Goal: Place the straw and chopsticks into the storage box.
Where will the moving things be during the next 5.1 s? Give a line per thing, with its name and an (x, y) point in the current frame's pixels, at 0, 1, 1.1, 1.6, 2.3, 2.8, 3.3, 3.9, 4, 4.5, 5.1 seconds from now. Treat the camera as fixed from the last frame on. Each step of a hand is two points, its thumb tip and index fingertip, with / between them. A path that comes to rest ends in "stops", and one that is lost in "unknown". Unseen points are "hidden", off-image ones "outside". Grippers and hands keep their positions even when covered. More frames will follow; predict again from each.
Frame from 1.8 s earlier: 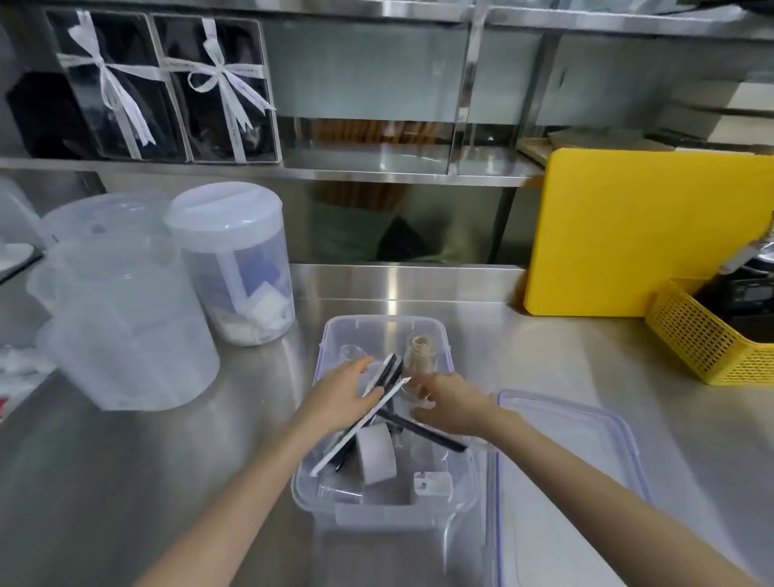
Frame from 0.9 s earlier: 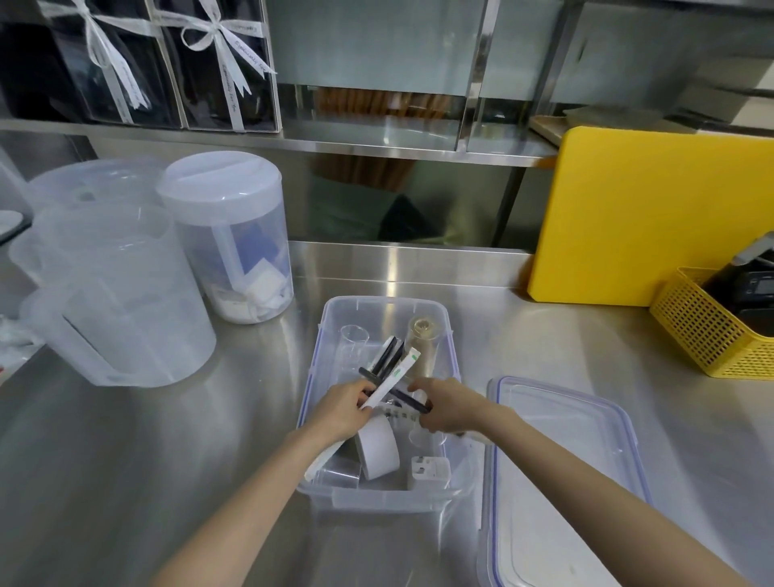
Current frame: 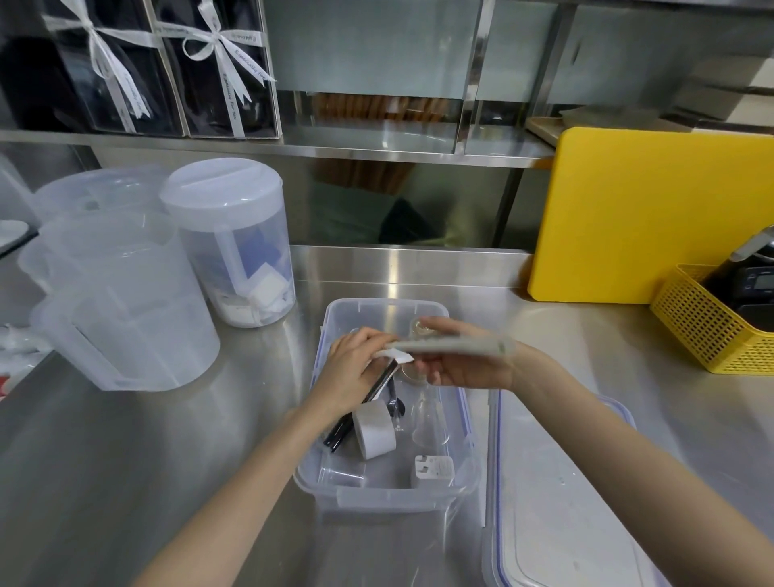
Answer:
bunch of wrapped black and white straws and chopsticks: (373, 393) (327, 344) (329, 345) (325, 339) (383, 346) (375, 361) (363, 366) (365, 369) (365, 373) (333, 356) (323, 358)
left hand: (395, 347)/(400, 334) (312, 318)/(330, 321) (312, 319)/(330, 321) (310, 320)/(329, 321) (360, 341)/(355, 329) (382, 363)/(372, 333) (375, 359)/(376, 334) (373, 373)/(373, 376) (375, 372)/(374, 376) (349, 336)/(347, 367) (339, 336)/(336, 369)
right hand: (412, 325)/(395, 352) (356, 381)/(392, 370) (359, 385)/(394, 367) (370, 376)/(372, 382) (374, 321)/(367, 323) (356, 332)/(349, 324) (344, 337)/(349, 300) (345, 353)/(351, 334) (348, 352)/(353, 335) (356, 363)/(360, 350) (362, 466)/(358, 461)

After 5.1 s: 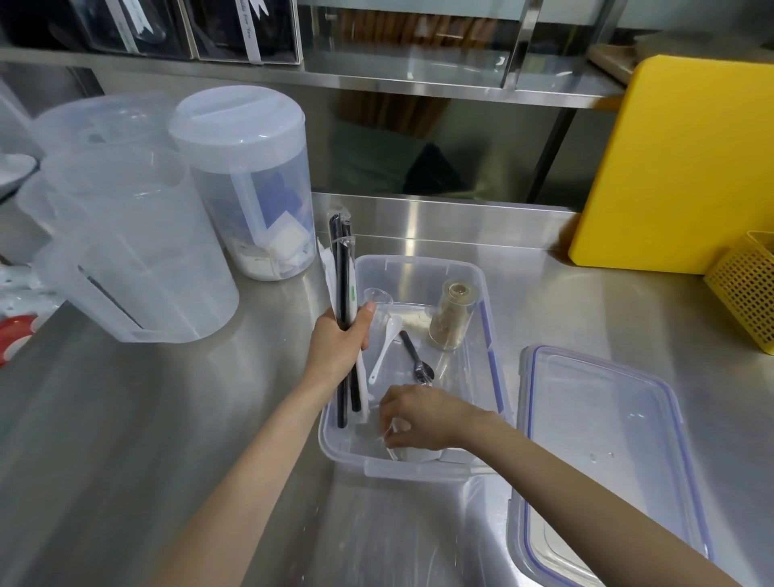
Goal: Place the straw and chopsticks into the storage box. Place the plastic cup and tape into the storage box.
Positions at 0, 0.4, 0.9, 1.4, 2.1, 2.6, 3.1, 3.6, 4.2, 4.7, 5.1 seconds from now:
bunch of wrapped black and white straws and chopsticks: (346, 317) (350, 299) (356, 312) (373, 371) (382, 387) (389, 409) stops
small clear plastic cup: (377, 436) (394, 417) (421, 364) (430, 337) (439, 317) (441, 301) (442, 296) (417, 312) (400, 339) (389, 341) (395, 343)
small clear plastic cup: (377, 305) (377, 305) (377, 305) (377, 305) (377, 305) (381, 298) (397, 294) (411, 328) (396, 358) (380, 351) (386, 352)
small clear plastic cup: (458, 399) (458, 399) (458, 399) (458, 399) (458, 399) (458, 399) (458, 399) hidden hidden (437, 347) (441, 349)
left hand: (369, 298)/(365, 335) (365, 270)/(368, 290) (372, 288)/(367, 292) (386, 368)/(374, 362) (389, 347)/(367, 328) (387, 318)/(374, 281) (394, 315)/(388, 278) (416, 347)/(400, 287) (412, 362)/(386, 317) (399, 359)/(375, 317) (404, 362)/(380, 318)
right hand: (389, 435)/(383, 427) (405, 409)/(400, 400) (432, 366)/(430, 361) (442, 343)/(442, 338) (447, 326)/(448, 321) (449, 306)/(449, 304) (453, 302)/(451, 299) (444, 311)/(440, 305) (439, 324)/(427, 318) (436, 366)/(442, 343) (454, 347)/(448, 333)

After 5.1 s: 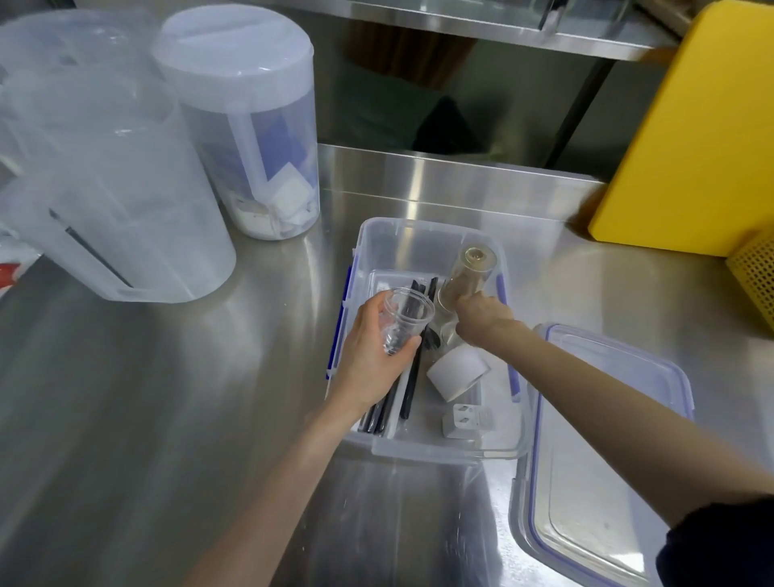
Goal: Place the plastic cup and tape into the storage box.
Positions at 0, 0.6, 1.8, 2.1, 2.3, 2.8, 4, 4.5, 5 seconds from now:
bunch of wrapped black and white straws and chopsticks: (397, 387) (397, 387) (404, 352) (402, 347) (397, 337) (383, 335) (387, 349) stops
small clear plastic cup: (405, 315) (418, 321) (478, 309) (471, 309) (470, 311) (470, 313) (479, 313) (487, 316) (494, 309)
small clear plastic cup: (450, 322) (470, 259) (476, 317) (469, 316) (469, 317) (469, 321) (475, 321) (483, 323) (491, 316)
left hand: (417, 337)/(392, 289) (433, 344)/(411, 294) (429, 376)/(389, 334) (405, 379)/(381, 340) (392, 365)/(375, 335) (384, 361)/(364, 318) (438, 336)/(422, 319) (477, 371)/(458, 339) (458, 344)/(445, 326)
right hand: (466, 323)/(461, 307) (496, 242)/(483, 250) (513, 295)/(495, 300) (503, 296)/(487, 300) (502, 298)/(486, 303) (498, 302)/(484, 306) (507, 299)/(492, 296) (517, 303)/(502, 303) (526, 295)/(508, 295)

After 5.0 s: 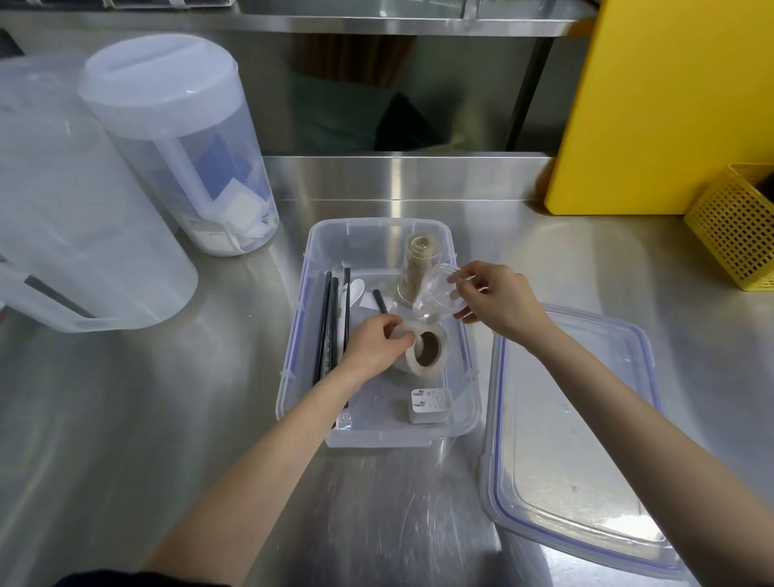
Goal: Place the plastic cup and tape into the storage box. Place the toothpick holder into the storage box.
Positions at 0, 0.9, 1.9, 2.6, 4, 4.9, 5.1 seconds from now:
small clear plastic cup: (438, 293) (424, 305) (377, 397) (377, 407) stops
small clear plastic cup: (434, 300) (421, 312) (377, 400) (377, 408) stops
roll of white tape: (420, 347) (421, 365) (420, 371) stops
left hand: (411, 331)/(401, 315) (402, 352)/(401, 345) (372, 424)/(382, 373) (370, 318)/(376, 314) (342, 331)/(337, 325) (420, 262)/(407, 235) (411, 258)/(394, 233)
right hand: (462, 275)/(449, 278) (445, 289)/(433, 289) (391, 379)/(385, 373) (396, 315)/(398, 316) (360, 336)/(344, 341) (412, 256)/(419, 229) (400, 250)/(407, 233)

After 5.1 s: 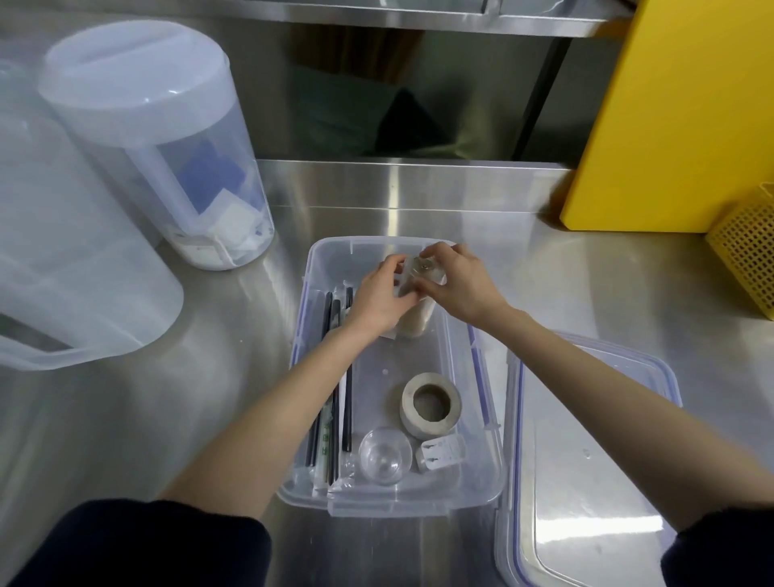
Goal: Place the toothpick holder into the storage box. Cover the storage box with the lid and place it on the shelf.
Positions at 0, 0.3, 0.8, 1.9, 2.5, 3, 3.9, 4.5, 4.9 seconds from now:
clear toothpick holder: (418, 300) (380, 331) (381, 374) (379, 408) (385, 393) stops
clear box lid with blue seal: (597, 460) (597, 460) (597, 460) (597, 460) (597, 460) (597, 460) (589, 466) (619, 435) (504, 399)
left hand: (424, 287)/(405, 257) (394, 303)/(376, 286) (389, 338)/(375, 326) (390, 361)/(382, 342) (427, 339)/(422, 312) (553, 397)/(545, 374) (558, 501)/(520, 439) (588, 476)/(553, 400) (435, 439)/(407, 379)
right hand: (413, 279)/(419, 257) (377, 289)/(386, 282) (371, 325)/(380, 332) (402, 403)/(408, 399) (476, 343)/(461, 322) (614, 427)/(604, 403) (685, 516)/(680, 512) (737, 496)/(717, 455) (614, 435)/(612, 394)

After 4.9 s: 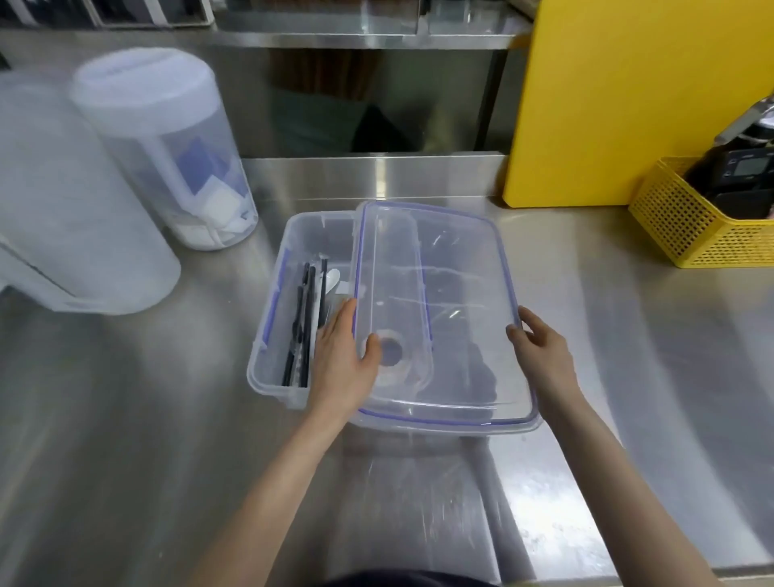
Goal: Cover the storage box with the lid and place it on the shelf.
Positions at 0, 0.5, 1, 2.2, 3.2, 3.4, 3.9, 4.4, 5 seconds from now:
clear box lid with blue seal: (438, 317) (358, 307) (355, 296) (355, 298) (361, 286) (365, 278) stops
left hand: (371, 329)/(352, 290) (279, 320)/(278, 292) (277, 308)/(266, 285) (279, 303)/(270, 286) (295, 277)/(277, 260) (297, 265)/(284, 249) (299, 259)/(288, 245) (298, 260)/(288, 250) (301, 261)/(280, 253)
right hand: (512, 324)/(516, 302) (424, 306)/(432, 285) (415, 294)/(424, 276) (411, 290)/(425, 268) (420, 275)/(432, 256) (424, 263)/(436, 248) (423, 263)/(438, 277) (420, 262)/(434, 263) (421, 257)/(436, 250)

